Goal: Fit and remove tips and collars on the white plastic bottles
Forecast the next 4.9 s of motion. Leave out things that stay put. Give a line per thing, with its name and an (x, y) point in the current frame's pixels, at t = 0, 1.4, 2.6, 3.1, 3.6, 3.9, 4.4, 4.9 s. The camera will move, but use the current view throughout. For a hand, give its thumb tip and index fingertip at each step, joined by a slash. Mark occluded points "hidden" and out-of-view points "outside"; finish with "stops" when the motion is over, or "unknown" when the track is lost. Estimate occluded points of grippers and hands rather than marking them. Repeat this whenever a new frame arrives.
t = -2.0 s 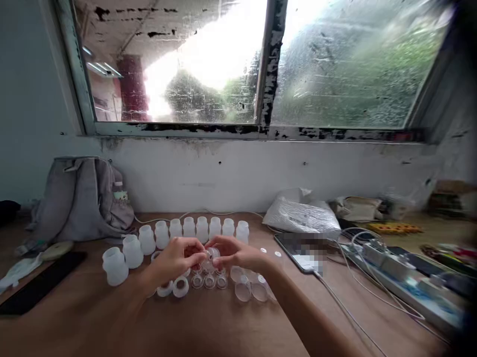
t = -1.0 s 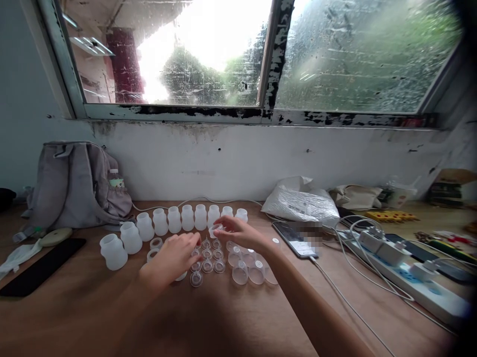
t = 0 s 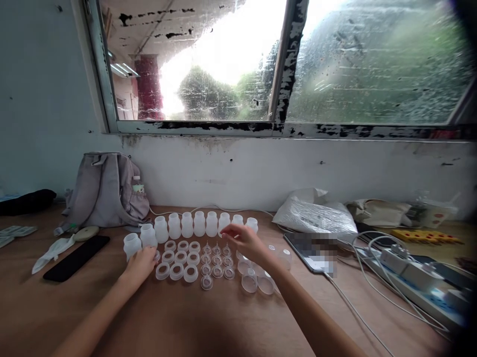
white screw collar: (191, 274) (191, 273) (230, 301) (231, 304) (233, 298) (241, 297) (243, 295) (245, 291)
clear silicone tip: (229, 273) (228, 272) (236, 297) (230, 301) (231, 293) (239, 293) stops
left hand: (155, 260)/(156, 257) (198, 276)/(198, 263) (229, 303)/(231, 285) (234, 313)/(236, 291) (228, 284)/(230, 289) (236, 281)/(235, 284) (238, 303)/(239, 286) (235, 289)/(235, 281)
right hand: (223, 234)/(221, 237) (232, 270)/(227, 267) (244, 294)/(237, 275) (246, 301)/(234, 287) (246, 304)/(233, 281) (243, 295)/(236, 285) (246, 290)/(242, 286) (249, 289)/(241, 278)

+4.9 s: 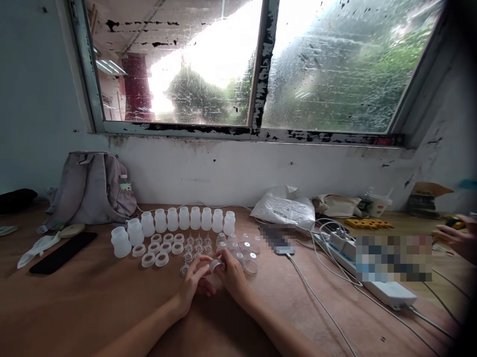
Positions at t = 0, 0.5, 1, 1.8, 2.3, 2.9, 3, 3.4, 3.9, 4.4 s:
white plastic bottle: (229, 222) (229, 222) (229, 222) (227, 221) (211, 265) (213, 264) (212, 263) (213, 262) (211, 266) (209, 270)
white screw collar: (216, 265) (214, 270) (205, 258) (193, 251) (197, 256) (199, 253) (199, 253) (200, 252) (198, 257) (197, 259)
clear silicone tip: (213, 268) (209, 269) (199, 258) (187, 252) (191, 253) (193, 249) (193, 249) (194, 247) (193, 253) (192, 255)
left hand: (209, 266)/(211, 260) (212, 264)/(214, 264) (201, 256)/(203, 255) (188, 248)/(190, 248) (194, 252)/(195, 249) (194, 248)/(195, 235) (194, 247)/(194, 234) (196, 249)/(196, 238) (198, 250)/(197, 241) (203, 254)/(203, 248)
right hand: (223, 267)/(217, 259) (219, 265)/(216, 261) (228, 236)/(229, 230) (222, 227)/(229, 217) (208, 273)/(211, 255) (209, 271)/(213, 252) (209, 271)/(213, 252) (210, 272)/(213, 252) (206, 273)/(211, 262) (203, 276)/(206, 264)

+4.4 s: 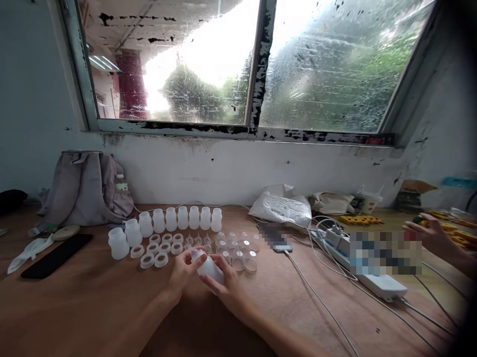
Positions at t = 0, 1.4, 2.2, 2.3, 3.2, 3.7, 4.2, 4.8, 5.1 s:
white plastic bottle: (211, 270) (210, 280) (206, 286) (207, 287) (214, 299) (214, 298) (212, 300) (215, 289) (214, 276)
white screw collar: (198, 259) (204, 255) (207, 260) (210, 261) (220, 267) (218, 267) (215, 270) (216, 274) (216, 262)
clear silicone tip: (193, 255) (202, 249) (207, 252) (212, 253) (221, 258) (220, 258) (216, 260) (217, 266) (217, 253)
clear dome cap: (224, 261) (224, 261) (227, 248) (227, 244) (222, 255) (220, 257) (216, 260) (217, 267) (217, 253)
left hand: (204, 254)/(204, 248) (205, 254)/(209, 254) (219, 276)/(213, 264) (222, 280)/(216, 267) (229, 294)/(225, 280) (228, 291)/(222, 281) (226, 294)/(222, 268) (221, 293)/(219, 266) (221, 299)/(212, 259)
right hand: (205, 276)/(208, 263) (216, 261)/(217, 272) (225, 250)/(228, 244) (231, 243)/(234, 238) (223, 248)/(223, 248) (223, 251)/(222, 250) (217, 258)/(219, 255) (214, 282)/(218, 254) (210, 274)/(217, 246)

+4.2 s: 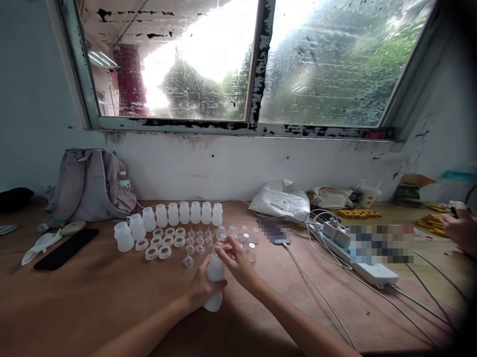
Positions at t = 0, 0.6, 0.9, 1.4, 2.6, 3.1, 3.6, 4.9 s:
white plastic bottle: (214, 288) (217, 278) (215, 266) (230, 220) (233, 215) stops
white screw collar: (216, 261) (217, 265) (217, 254) (241, 211) (234, 206) stops
white screw collar: (179, 241) (179, 241) (179, 241) (179, 241) (175, 245) (184, 257) (188, 263) (211, 246)
clear silicone tip: (188, 262) (188, 262) (188, 262) (188, 262) (188, 262) (190, 264) (189, 263) (211, 246)
clear silicone tip: (218, 252) (218, 258) (217, 246) (246, 207) (235, 201) stops
clear dome cap: (218, 251) (217, 258) (217, 246) (246, 207) (235, 201) stops
left hand: (227, 282)/(223, 259) (222, 281)/(220, 257) (222, 287)/(214, 251) (183, 242)/(186, 238) (183, 254)/(182, 254) (188, 262)/(189, 257) (194, 271)/(197, 257) (208, 248)/(210, 244)
right hand: (218, 249)/(220, 247) (215, 271)/(219, 246) (212, 264)/(218, 239) (229, 220)/(241, 207) (198, 261)/(194, 259) (194, 271)/(190, 263) (204, 260)/(196, 258) (213, 247)/(214, 244)

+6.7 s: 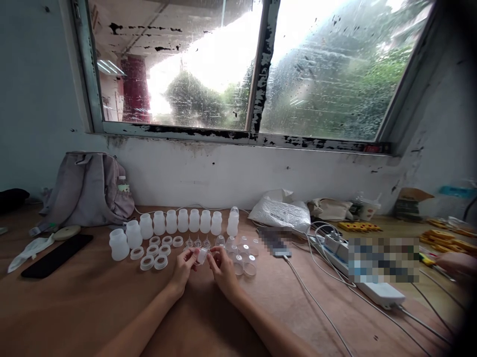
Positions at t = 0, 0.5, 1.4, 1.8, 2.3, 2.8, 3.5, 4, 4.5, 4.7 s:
white plastic bottle: (216, 223) (216, 223) (215, 224) (207, 224) (209, 259) (211, 259) (212, 257) (209, 262) (205, 284) (206, 287)
white screw collar: (202, 256) (191, 249) (186, 245) (187, 245) (194, 251) (197, 253) (198, 249) (197, 252) (192, 264) (192, 265)
clear silicone tip: (197, 255) (186, 248) (181, 245) (182, 245) (188, 248) (191, 250) (192, 247) (191, 248) (187, 258) (186, 260)
left hand: (199, 250)/(202, 255) (189, 246)/(191, 246) (183, 241)/(186, 242) (184, 241)/(187, 248) (190, 245)/(192, 251) (193, 246)/(193, 251) (192, 246)/(193, 238) (193, 246)/(191, 240) (199, 254)/(196, 257) (198, 257)/(194, 259)
right hand: (209, 256)/(210, 254) (218, 246)/(217, 240) (214, 225)/(219, 221) (203, 234)/(210, 225) (206, 266)/(209, 248) (210, 266)/(210, 247) (209, 264)/(212, 246) (206, 266)/(208, 259) (201, 274)/(202, 275) (204, 270)/(201, 274)

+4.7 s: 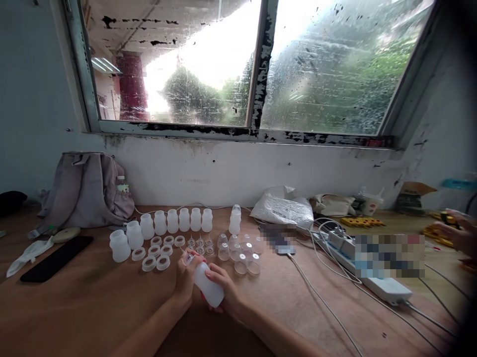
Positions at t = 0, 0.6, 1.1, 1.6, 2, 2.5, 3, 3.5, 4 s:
white plastic bottle: (210, 287) (210, 287) (208, 268) (210, 271) (209, 271) (213, 275) stops
white screw collar: (195, 264) (197, 265) (204, 246) (210, 249) (211, 248) (220, 256) stops
clear silicone tip: (189, 259) (192, 259) (203, 238) (210, 241) (212, 240) (223, 248) stops
clear dome cap: (236, 253) (236, 253) (236, 253) (235, 251) (236, 253) (232, 240) (225, 246) stops
left hand: (201, 256)/(197, 258) (203, 257)/(201, 255) (215, 262)/(211, 255) (218, 266)/(210, 253) (217, 265)/(210, 252) (220, 274)/(213, 259) (219, 273)/(215, 261) stops
right hand: (208, 269)/(205, 274) (209, 272)/(206, 275) (238, 247)/(235, 247) (239, 256)/(241, 258) (241, 268)/(233, 261) (240, 235)/(239, 229) (228, 243)/(226, 240) (228, 245)/(226, 244) (228, 248)/(225, 244)

